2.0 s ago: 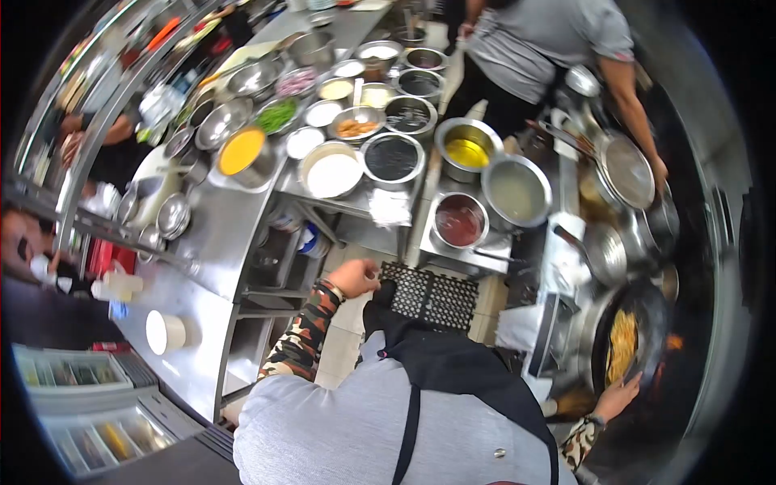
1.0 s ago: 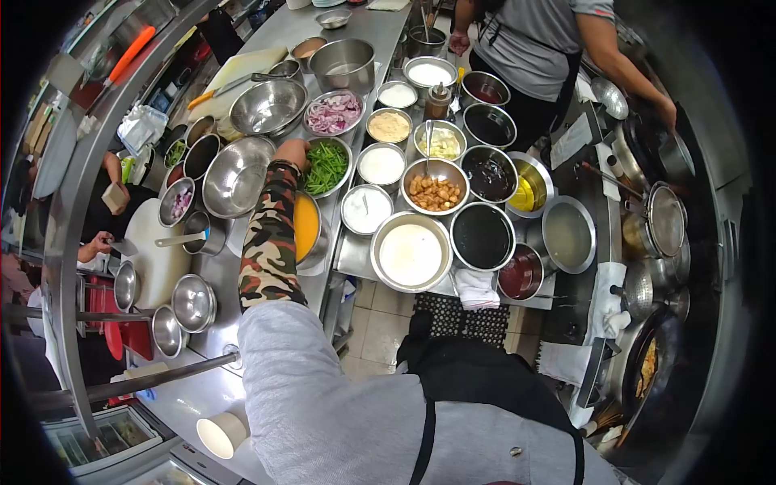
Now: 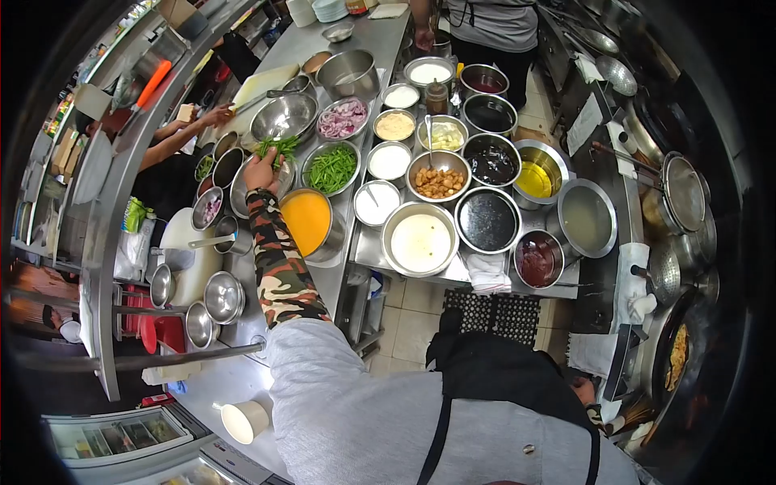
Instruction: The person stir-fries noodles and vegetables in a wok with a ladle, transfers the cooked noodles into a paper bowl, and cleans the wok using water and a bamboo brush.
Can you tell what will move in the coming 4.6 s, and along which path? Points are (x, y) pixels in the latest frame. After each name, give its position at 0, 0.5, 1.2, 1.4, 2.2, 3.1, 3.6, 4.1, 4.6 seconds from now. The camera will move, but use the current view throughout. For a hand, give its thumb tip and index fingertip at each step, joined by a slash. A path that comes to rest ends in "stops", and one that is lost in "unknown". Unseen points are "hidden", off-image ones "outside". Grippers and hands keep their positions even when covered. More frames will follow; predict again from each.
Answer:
bunch of green scallion pieces: (276, 147) (466, 304) (710, 361) (710, 362) (710, 362) hidden hidden hidden hidden
long metal ladle with wooden handle: hidden (664, 391) (664, 391) (664, 391) (670, 376) (664, 387) (666, 393) (671, 396) (675, 380)
white cloth: hidden hidden (619, 331) (619, 331) (636, 306) (644, 376) (627, 378) (638, 373) (621, 375)
stir-fried noodles: (677, 355) (677, 355) (677, 355) (677, 355) (690, 361) (689, 360) (705, 354) stops
left hand: (272, 151)/(272, 149) (456, 302)/(455, 295) (701, 347)/(705, 339) (707, 342)/(713, 334) (653, 317)/(648, 311) (663, 379)/(662, 386) (656, 379)/(654, 384) (653, 383)/(651, 385) (646, 377)/(645, 383)
right hand: (569, 389)/(575, 378) (574, 421)/(578, 412) (597, 451)/(598, 447) (617, 435)/(617, 433) (670, 425)/(680, 414) (655, 436)/(666, 429) (664, 434)/(675, 426) (666, 439)/(675, 431) (669, 422)/(679, 415)

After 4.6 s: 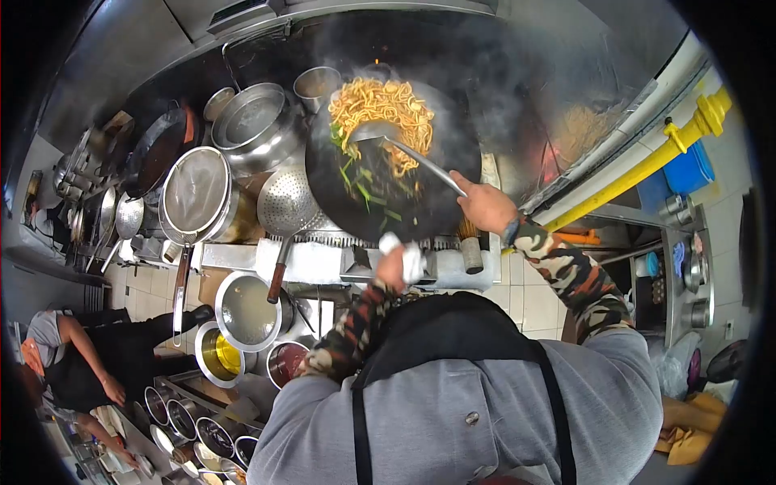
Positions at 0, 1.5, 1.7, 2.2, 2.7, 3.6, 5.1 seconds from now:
black wok: (393, 167) (365, 138) (379, 138) (393, 152) (395, 156) (392, 148) (395, 178)
long metal ladle with wooden handle: (420, 160) (404, 123) (394, 149) (456, 200) (452, 187) (447, 189) (427, 146)
white cloth: (407, 258) (411, 205) (412, 206) (425, 223) (412, 231) (403, 218) (416, 274)
stir-fried noodles: (381, 126) (355, 146) (357, 152) (387, 153) (376, 137) (384, 157) (379, 123)
left hand: (404, 244)/(412, 244) (393, 190)/(406, 192) (400, 191)/(412, 193) (422, 207)/(429, 211) (416, 221)/(421, 225) (403, 207)/(407, 212) (420, 256)/(425, 258)
right hand: (468, 205)/(462, 176) (418, 146)/(424, 136) (426, 174)/(418, 154) (520, 237)/(498, 207) (514, 230)/(498, 197) (504, 224)/(484, 194) (477, 196)/(468, 163)

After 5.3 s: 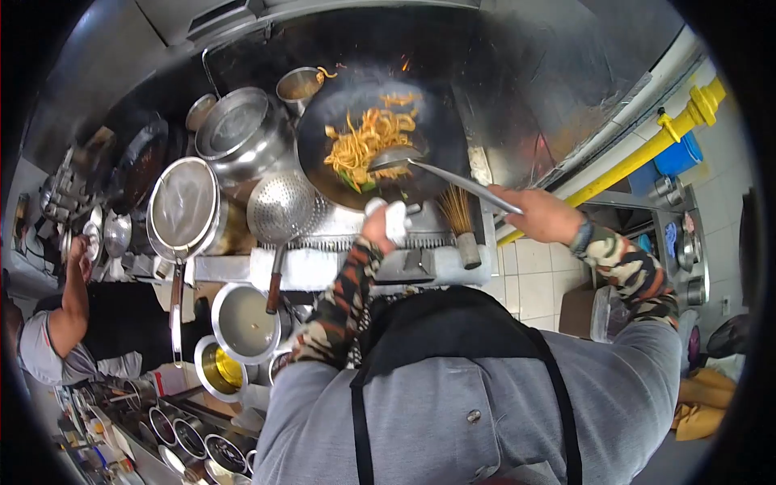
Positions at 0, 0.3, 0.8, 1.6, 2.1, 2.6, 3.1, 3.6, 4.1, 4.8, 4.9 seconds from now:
long metal ladle with wooden handle: (444, 176) (434, 176) (450, 176) (421, 145) (421, 145) (421, 145) (421, 145) (421, 145) (443, 177) (443, 193) (431, 183)
white cloth: (393, 219) (393, 224) (390, 212) (313, 282) (324, 270) (317, 255) (315, 269) (342, 263) (403, 205) (395, 218) (396, 225)
left hand: (397, 212)/(403, 217) (394, 210)/(402, 214) (390, 199)/(396, 204) (315, 272)/(323, 273) (322, 263)/(332, 266) (304, 245)/(323, 245) (305, 263)/(327, 252) (338, 255)/(353, 250) (404, 197)/(410, 199) (396, 210)/(403, 215) (397, 218)/(404, 221)
right hand: (514, 218)/(494, 184) (498, 210)/(479, 182) (511, 215)/(495, 182) (389, 175)/(407, 169) (407, 134)/(389, 186) (475, 275)/(469, 285) (405, 307)/(403, 300) (435, 280)/(438, 274) (481, 223)/(476, 194) (505, 231)/(492, 199) (488, 225)/(477, 195)

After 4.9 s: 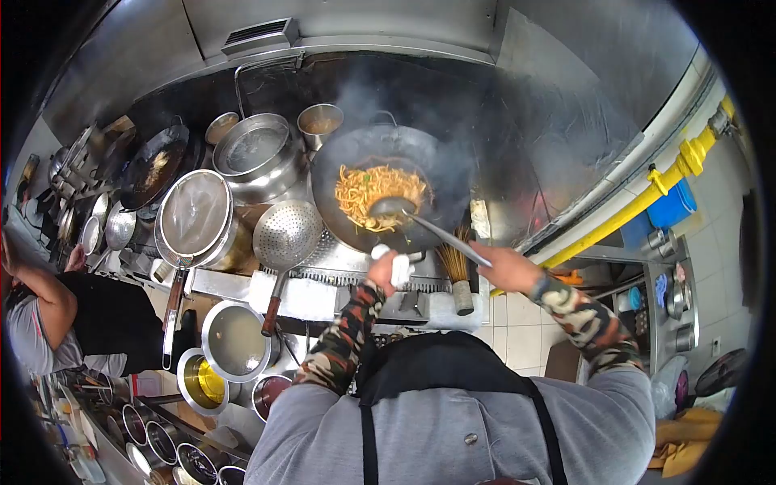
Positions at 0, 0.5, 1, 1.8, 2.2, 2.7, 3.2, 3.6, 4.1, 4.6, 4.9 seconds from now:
black wok: (390, 190) (390, 199) (385, 184) (384, 185) (391, 192) (392, 225) (391, 202) (392, 209) (392, 184) stops
long metal ladle with wooden handle: (434, 230) (422, 207) (430, 223) (407, 207) (476, 254) (444, 221) (441, 224) (449, 213) (463, 197) (393, 267) (246, 399)
white cloth: (396, 267) (402, 288) (392, 249) (381, 276) (414, 262) (412, 309) (410, 283) (410, 294) (395, 252) (318, 420) outside
stir-fried noodles: (378, 194) (377, 181) (379, 185) (385, 187) (393, 187) (376, 157) (380, 192) (380, 169) (386, 193) stops
left hand: (398, 260)/(404, 263) (403, 283)/(408, 284) (395, 237)/(398, 244) (376, 259)/(386, 264) (411, 249)/(422, 252) (408, 287)/(418, 287) (409, 266)/(417, 270) (407, 278)/(414, 283) (394, 234)/(402, 242) (320, 424)/(328, 401) outside/(268, 477)
right hand: (483, 273)/(475, 244) (468, 255)/(464, 227) (477, 265)/(469, 238) (465, 236)/(447, 211) (532, 292)/(518, 263) (491, 265)/(484, 234) (491, 264)/(480, 238) (505, 264)/(497, 232) (504, 265)/(492, 253) (458, 341)/(441, 323) (288, 437)/(278, 426)

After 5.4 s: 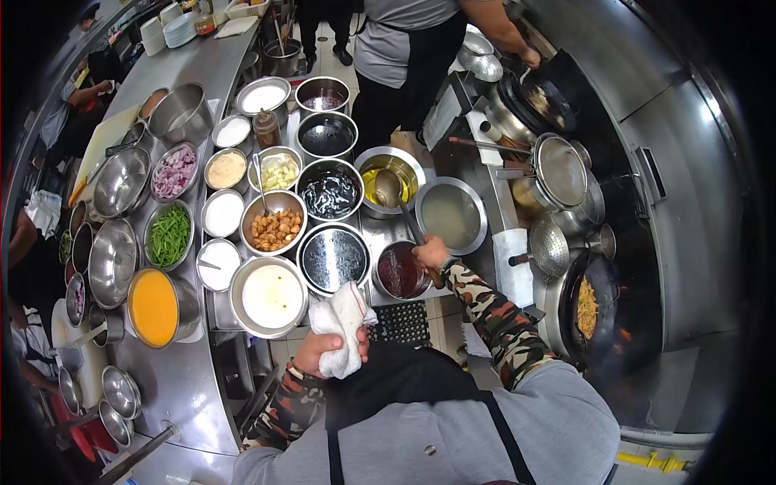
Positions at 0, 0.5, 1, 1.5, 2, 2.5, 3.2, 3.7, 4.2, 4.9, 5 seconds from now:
black wok: (592, 309) (592, 309) (592, 309) (592, 309) (595, 329) (593, 320) (573, 328) (580, 324) (586, 311) stops
long metal ladle with wooden handle: (406, 218) (532, 285) (616, 357) (602, 360) (599, 373) (602, 372) (612, 355) (623, 356) (599, 369) (619, 376) (614, 377)
white cloth: (341, 330) (438, 357) (520, 402) (570, 351) (575, 360) (576, 348) (549, 363) (563, 358) (564, 349) (493, 391) (488, 391)
stir-fried noodles: (587, 308) (587, 308) (587, 308) (587, 308) (580, 323) (579, 311) (593, 308) (591, 306) (581, 309) stops
left hand: (340, 344)/(363, 320) (436, 363)/(457, 352) (525, 406)/(520, 404) (578, 340)/(579, 352) (583, 357)/(584, 361) (582, 346)/(582, 351) (556, 358)/(558, 364) (569, 354)/(571, 357) (562, 358)/(559, 358) (491, 397)/(491, 389) (485, 394)/(486, 387)
right hand: (414, 251)/(418, 250) (543, 332)/(533, 324) (596, 389)/(600, 381) (583, 381)/(583, 380) (587, 418)/(597, 405) (592, 414)/(602, 401) (595, 392)/(605, 384) (606, 396)/(614, 388) (585, 412)/(596, 402) (600, 415)/(607, 407) (595, 414)/(602, 407)

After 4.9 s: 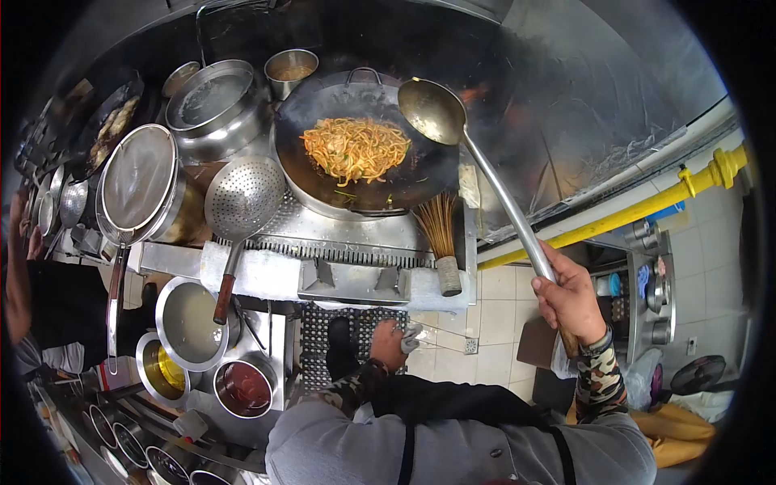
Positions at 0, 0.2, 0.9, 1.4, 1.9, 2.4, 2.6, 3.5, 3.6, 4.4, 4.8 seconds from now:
black wok: (366, 143) (366, 143) (366, 143) (366, 143) (366, 143) (366, 143) (366, 143) (373, 160) (371, 170) (374, 168) (382, 214)
long metal ladle with wooden handle: (491, 182) (486, 189) (324, 312) (170, 412) (160, 421) (358, 322) (424, 166) (414, 175) (426, 189) (496, 179) (442, 311)
white cloth: (410, 338) (415, 324) (292, 460) outside outside (330, 423) (353, 342) (380, 274) (383, 286) (340, 284) (338, 343)
stir-fried noodles: (356, 149) (356, 149) (356, 149) (356, 149) (356, 149) (356, 149) (356, 149) (361, 129) (353, 132) (359, 150) (364, 202)
left hand: (415, 347)/(406, 338) (416, 332)/(408, 323) (291, 462)/(302, 445) outside outside/(242, 483) (322, 418)/(339, 412) (334, 327)/(360, 325) (383, 270)/(388, 268) (384, 279)/(390, 274) (344, 276)/(345, 270) (354, 347)/(349, 333)
right hand: (534, 286)/(533, 246) (526, 286)/(526, 248) (431, 382)/(404, 348) (196, 423)/(192, 414) (186, 432)/(188, 422) (459, 394)/(431, 347) (468, 241)/(457, 212) (468, 247)/(461, 205) (496, 272)/(486, 223) (508, 234)/(513, 239) (459, 359)/(450, 342)

